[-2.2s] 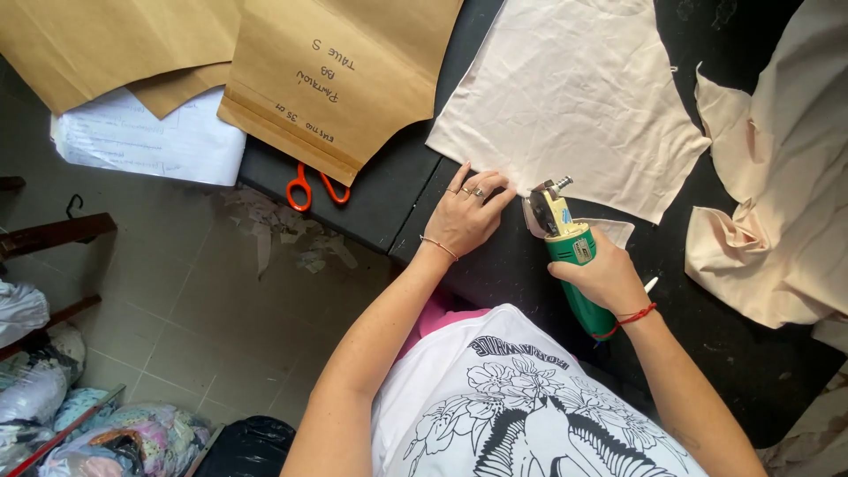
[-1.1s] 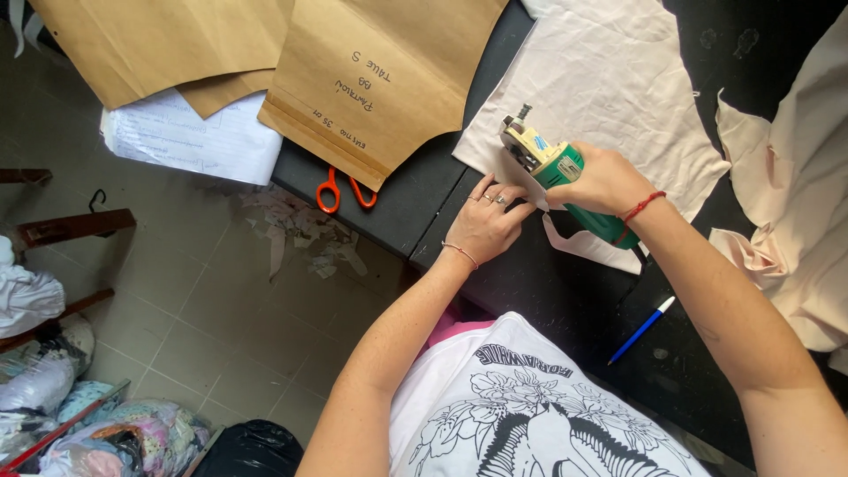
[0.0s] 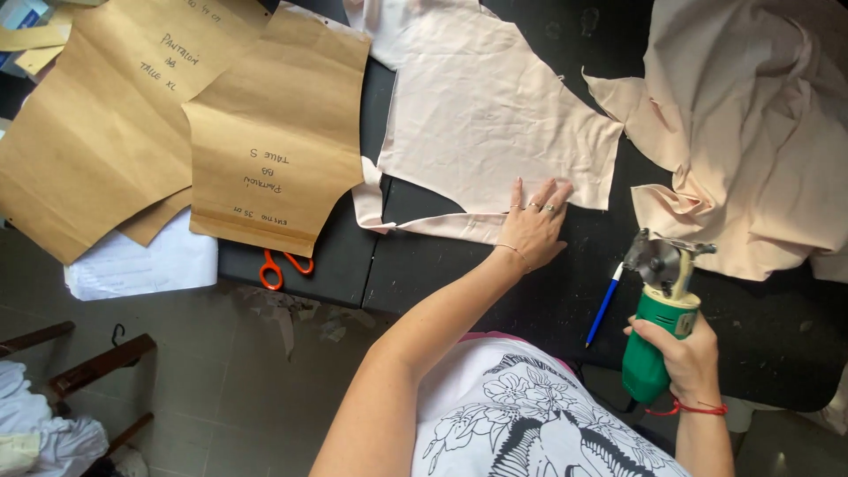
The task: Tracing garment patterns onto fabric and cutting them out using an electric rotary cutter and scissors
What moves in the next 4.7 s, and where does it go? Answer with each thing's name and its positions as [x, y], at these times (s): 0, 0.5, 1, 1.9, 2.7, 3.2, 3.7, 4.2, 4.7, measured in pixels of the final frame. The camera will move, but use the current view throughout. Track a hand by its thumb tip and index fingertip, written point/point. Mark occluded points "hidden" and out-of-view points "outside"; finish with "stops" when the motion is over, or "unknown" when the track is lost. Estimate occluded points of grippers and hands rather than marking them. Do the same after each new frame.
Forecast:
green and cream electric rotary cutter: [664, 314] [647, 313] [506, 296] [470, 231] [474, 147] [495, 203] [684, 339] [667, 279] [648, 187]
pale pink fabric pants panel: [497, 117] [557, 153] [548, 151] [548, 151] [548, 151] [548, 151] [560, 150] [516, 228] [507, 227]
pale pink fabric offcut strip: [424, 227] [429, 206] [425, 199] [426, 200] [434, 202] [393, 149] [380, 164] stops
left hand: [566, 246]/[568, 200] [509, 236]/[523, 228] [436, 231]/[438, 225] [434, 217]/[442, 208] [436, 220]/[432, 215] [379, 166]/[392, 163] [583, 265]/[593, 223] [490, 309]/[492, 311] [561, 226]/[576, 216]
right hand: [637, 323]/[649, 309] [619, 321]/[634, 310] [475, 303]/[508, 293] [437, 223]/[477, 231] [435, 142]/[474, 150] [476, 203]/[488, 202] [665, 335]/[668, 332] [648, 293]/[654, 263] [658, 214]/[642, 183]

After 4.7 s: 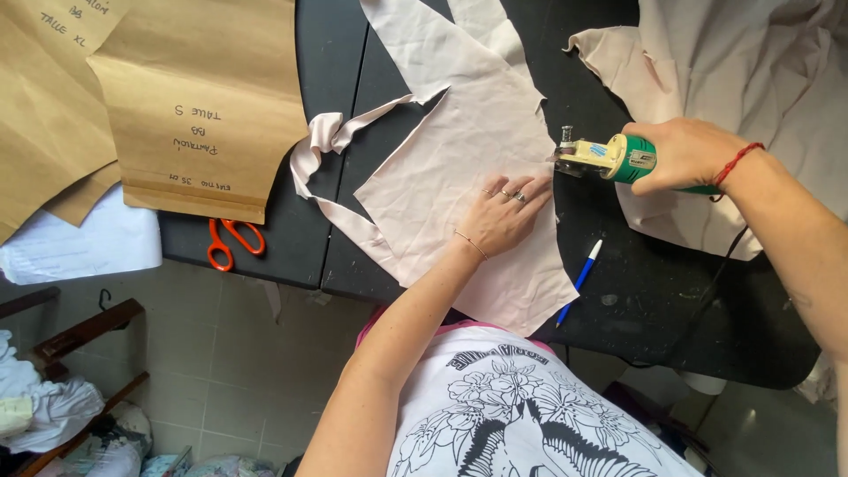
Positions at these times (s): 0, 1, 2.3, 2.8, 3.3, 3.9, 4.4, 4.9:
green and cream electric rotary cutter: [632, 159] [592, 160] [536, 129] [514, 114] [498, 103] [541, 171] [661, 284] [655, 288]
pale pink fabric offcut strip: [327, 133] [327, 133] [327, 133] [327, 133] [327, 133] [327, 133] [447, 66] [348, 179]
left hand: [532, 202]/[550, 191] [534, 200]/[548, 197] [536, 210]/[556, 194] [535, 209]/[558, 193] [536, 207]/[555, 192] [388, 166]/[406, 150] [485, 106]/[456, 57] [324, 206]/[318, 191]
right hand: [640, 191]/[627, 154] [597, 192]/[595, 157] [528, 168]/[545, 128] [507, 155]/[525, 113] [496, 144]/[510, 103] [539, 200]/[561, 174] [625, 289]/[671, 276] [631, 289]/[679, 277]

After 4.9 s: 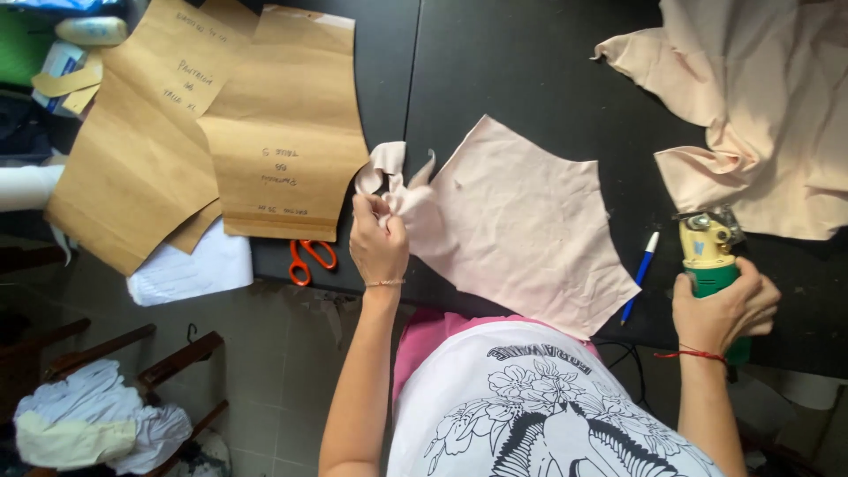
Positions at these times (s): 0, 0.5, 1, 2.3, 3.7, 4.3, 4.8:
pale pink fabric pants panel: [527, 225] [519, 233] [538, 219] [572, 191] [502, 222] stops
pale pink fabric offcut strip: [404, 201] [399, 305] hidden hidden hidden hidden hidden
left hand: [386, 226]/[380, 214] [377, 311]/[365, 309] [334, 342]/[322, 344] [442, 161]/[454, 161] [421, 274]/[426, 279] [486, 225]/[479, 190] [341, 270]/[328, 253]
right hand: [690, 283]/[739, 265] [602, 208]/[613, 197] [592, 216]/[626, 207] [680, 198]/[682, 176] [584, 284]/[577, 283] [527, 226]/[534, 195] [621, 306]/[637, 327]

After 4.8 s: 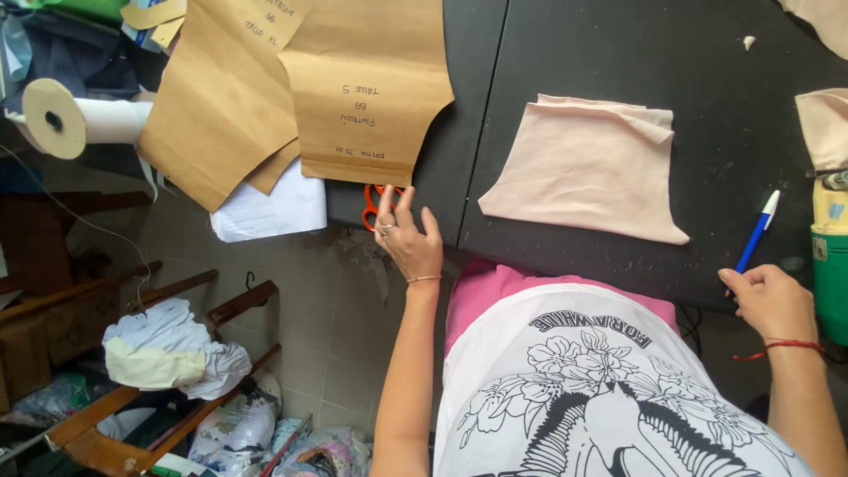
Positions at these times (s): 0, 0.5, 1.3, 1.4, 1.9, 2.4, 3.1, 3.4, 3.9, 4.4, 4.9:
brown paper pants pattern, size S: [367, 69] [408, 65] outside outside outside hidden hidden hidden hidden hidden hidden
blue pen with white cap: [753, 242] [717, 176] outside outside outside [727, 398] [730, 207] [842, 258] outside outside [674, 285]
roll of masking tape: hidden hidden [430, 114] [430, 114] [430, 114] [430, 114] [509, 150] [603, 250] [632, 263] [626, 260] [587, 216]
left hand: [422, 210]/[411, 191] [410, 161]/[426, 137] outside outside outside [601, 301]/[620, 310] [502, 154]/[499, 162] [608, 248]/[589, 250] [627, 259]/[610, 264] [626, 255]/[609, 260] [605, 223]/[590, 216]
right hand: [723, 271]/[740, 296] [677, 224]/[695, 219] outside outside outside [697, 359]/[704, 345] [647, 202]/[636, 201] [670, 221]/[681, 258] [707, 213]/[696, 257] [714, 209]/[705, 257] [626, 211]/[625, 208]

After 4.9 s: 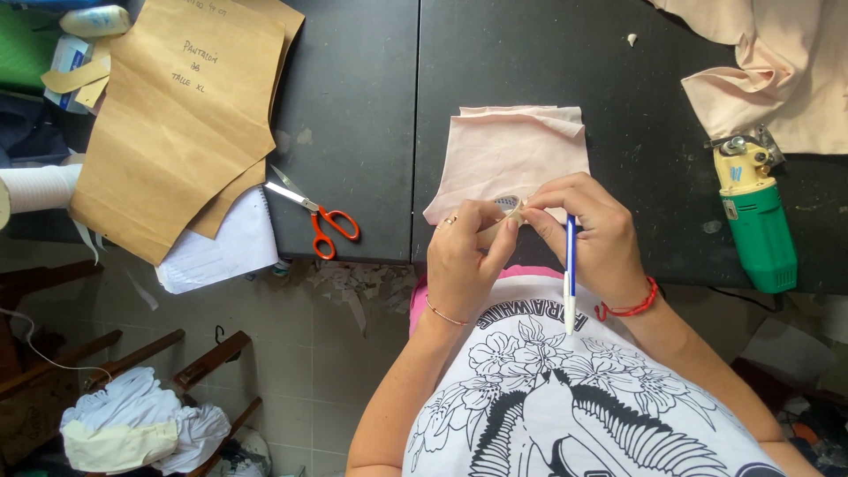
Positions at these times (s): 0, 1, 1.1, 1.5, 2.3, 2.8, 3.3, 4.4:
green and cream electric rotary cutter: [754, 208] [754, 208] [754, 208] [754, 208] [754, 208] [754, 208] [754, 208] outside
pale pink fabric pants panel: [510, 159] [510, 159] [510, 159] [529, 173] outside outside stops
large pale pink fabric sheet: [779, 69] [779, 69] [779, 69] [779, 69] [779, 69] [779, 69] [779, 69] outside
blue pen with white cap: [570, 269] [521, 198] [521, 196] [582, 182] [404, 134] [339, 120] [372, 146] [372, 146]
roll of masking tape: [501, 219] [361, 183] [365, 178] [376, 189] stops
left hand: [513, 222]/[500, 218] [385, 191]/[378, 159] [400, 187]/[386, 153] [496, 174]/[469, 175] outside outside [651, 58]/[651, 51] outside
right hand: [525, 209]/[525, 207] [521, 185]/[526, 182] [524, 178]/[538, 171] [567, 172]/[595, 163] [391, 123]/[401, 128] [361, 131]/[368, 124] [715, 204]/[785, 171] outside

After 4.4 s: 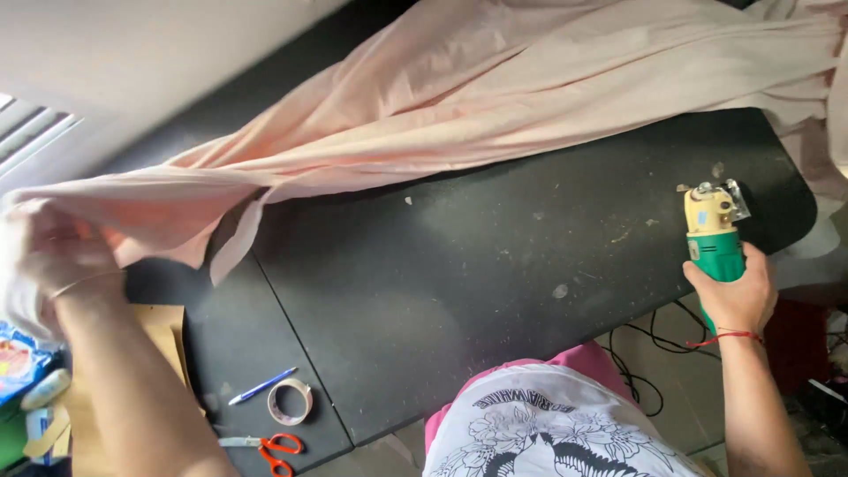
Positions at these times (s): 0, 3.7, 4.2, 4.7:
green and cream electric rotary cutter: [717, 252] hidden [712, 213] [712, 213]
large pale pink fabric sheet: [504, 99] [503, 242] [454, 158] [465, 138]
left hand: [46, 217]/[43, 210] outside [242, 230]/[227, 213] [251, 185]/[211, 159]

